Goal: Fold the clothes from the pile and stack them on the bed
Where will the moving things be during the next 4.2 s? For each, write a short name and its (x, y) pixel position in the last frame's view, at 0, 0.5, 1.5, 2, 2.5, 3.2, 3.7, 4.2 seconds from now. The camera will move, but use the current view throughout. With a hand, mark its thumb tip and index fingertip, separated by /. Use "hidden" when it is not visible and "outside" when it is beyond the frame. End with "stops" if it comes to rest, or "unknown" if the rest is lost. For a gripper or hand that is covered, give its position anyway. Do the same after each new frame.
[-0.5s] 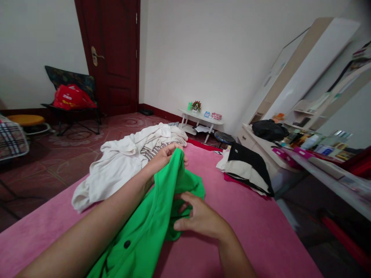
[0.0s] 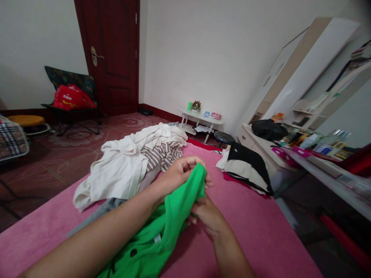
green buttoned T-shirt: (162, 228) (218, 216) (242, 172) (210, 184) (205, 184) (210, 175) (226, 205) (196, 224)
left hand: (209, 173)/(204, 172) (208, 206)/(208, 184) unknown
right hand: (181, 196)/(182, 186) (302, 183)/(303, 178) outside (295, 175)/(303, 162) (229, 195)/(230, 197) (241, 178)/(242, 176) unknown

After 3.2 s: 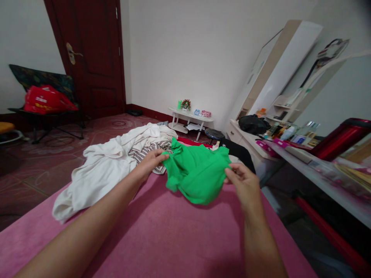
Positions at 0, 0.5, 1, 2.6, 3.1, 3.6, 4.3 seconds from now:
green buttoned T-shirt: (197, 171) (209, 198) (184, 220) hidden (178, 216) (182, 205) (186, 205)
left hand: (171, 157)/(168, 161) (127, 120)/(124, 132) (180, 168)/(179, 170) unknown

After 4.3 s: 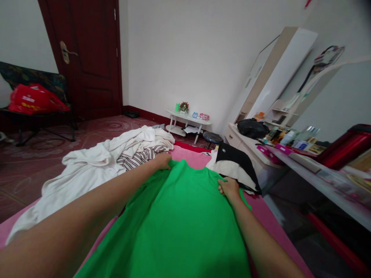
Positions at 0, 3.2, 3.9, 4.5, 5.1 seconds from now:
green buttoned T-shirt: (183, 220) (160, 218) (187, 203) (192, 210) (192, 200)
right hand: (220, 178)/(221, 179) (169, 143)/(170, 144) (197, 169)/(198, 161) (200, 172)/(207, 165) (184, 153)/(191, 144)

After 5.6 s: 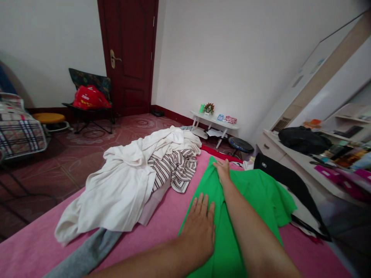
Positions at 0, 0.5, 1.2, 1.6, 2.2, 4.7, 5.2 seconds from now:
green buttoned T-shirt: (223, 220) (227, 235) outside outside outside outside (222, 255)
left hand: (217, 224)/(215, 203) (217, 225)/(214, 203) (215, 226)/(213, 205) (218, 228)/(217, 212) (217, 217)/(221, 204) (238, 194)/(234, 193) (228, 176)/(224, 175)
right hand: (213, 161)/(222, 154) (205, 168)/(204, 160) outside outside unknown

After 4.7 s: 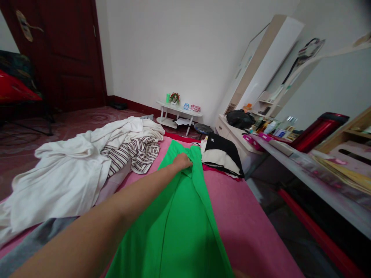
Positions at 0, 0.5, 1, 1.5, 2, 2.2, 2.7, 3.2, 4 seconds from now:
green buttoned T-shirt: (177, 216) (173, 204) (176, 185) (172, 186) (169, 205) (169, 205) (169, 205) (173, 175) (173, 174)
left hand: (192, 164)/(189, 164) (184, 153)/(182, 153) (189, 152)/(184, 146) (176, 149)/(171, 142) (173, 164)/(180, 161) (170, 181)/(174, 178) (177, 198)/(183, 190) (173, 195)/(181, 194) (171, 195)/(180, 193)

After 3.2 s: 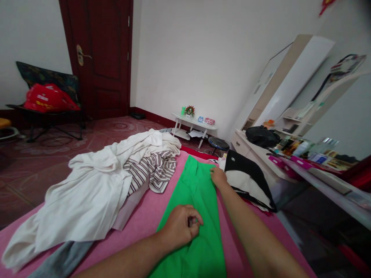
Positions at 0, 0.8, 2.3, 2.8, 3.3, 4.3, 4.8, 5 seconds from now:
green buttoned T-shirt: (194, 201) (194, 200) outside hidden (201, 236) (210, 237) (206, 232) (210, 232)
left hand: (194, 227)/(203, 227) (191, 226)/(201, 226) outside (192, 247)/(192, 245) (189, 179)/(183, 180) (167, 229)/(175, 238) (182, 227)/(169, 216) (183, 221)/(181, 218)
right hand: (213, 171)/(212, 169) (214, 172)/(212, 173) outside (230, 258)/(218, 241) (220, 187)/(219, 188) (229, 254)/(227, 256) (219, 224)/(226, 236) (221, 223)/(224, 232)

